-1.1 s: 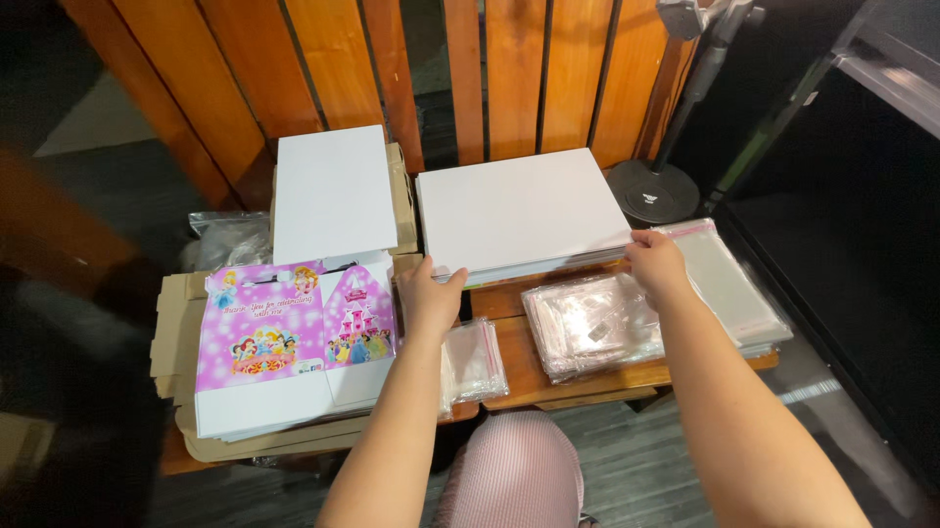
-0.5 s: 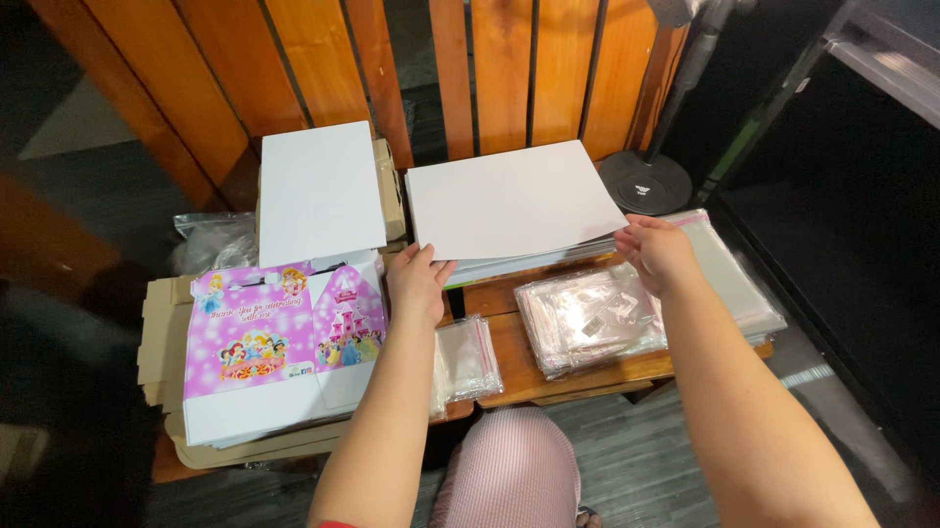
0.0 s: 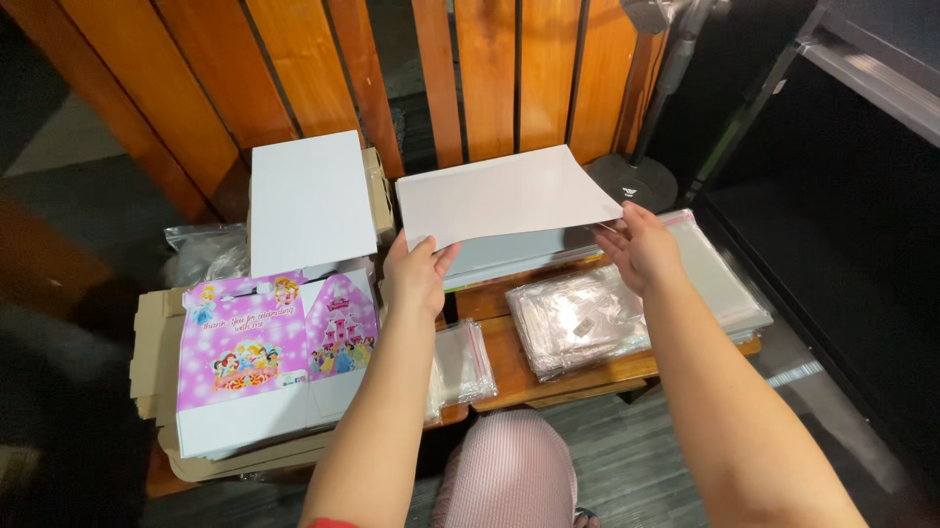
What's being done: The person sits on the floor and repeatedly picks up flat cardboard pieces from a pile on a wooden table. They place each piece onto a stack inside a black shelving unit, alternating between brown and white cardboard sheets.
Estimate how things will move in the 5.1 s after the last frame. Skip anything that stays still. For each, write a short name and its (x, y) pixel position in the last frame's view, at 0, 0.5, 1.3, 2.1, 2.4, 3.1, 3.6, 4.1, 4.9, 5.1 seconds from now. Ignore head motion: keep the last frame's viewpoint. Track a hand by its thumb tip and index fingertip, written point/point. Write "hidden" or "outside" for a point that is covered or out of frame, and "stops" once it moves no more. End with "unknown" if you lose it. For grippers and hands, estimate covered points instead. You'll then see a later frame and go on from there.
white cardboard sheet: (504, 197) (513, 236) (574, 238) outside hidden hidden hidden hidden hidden hidden
left hand: (429, 234)/(408, 225) (440, 286)/(418, 278) (472, 252)/(449, 222) outside outside outside outside outside outside outside
right hand: (629, 209)/(627, 206) (615, 266)/(624, 241) (704, 274)/(710, 236) unknown

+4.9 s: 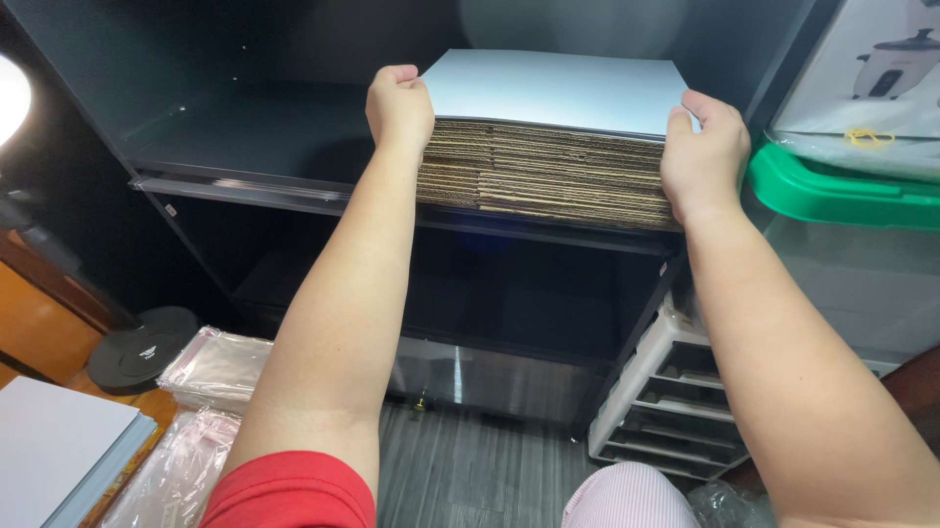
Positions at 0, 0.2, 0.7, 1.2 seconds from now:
left hand: (412, 86)/(417, 72) (417, 86)/(419, 73) (409, 92)/(425, 88) (409, 117)/(420, 96)
right hand: (680, 109)/(685, 96) (680, 108)/(688, 98) (678, 106)/(668, 110) (674, 116)/(664, 116)

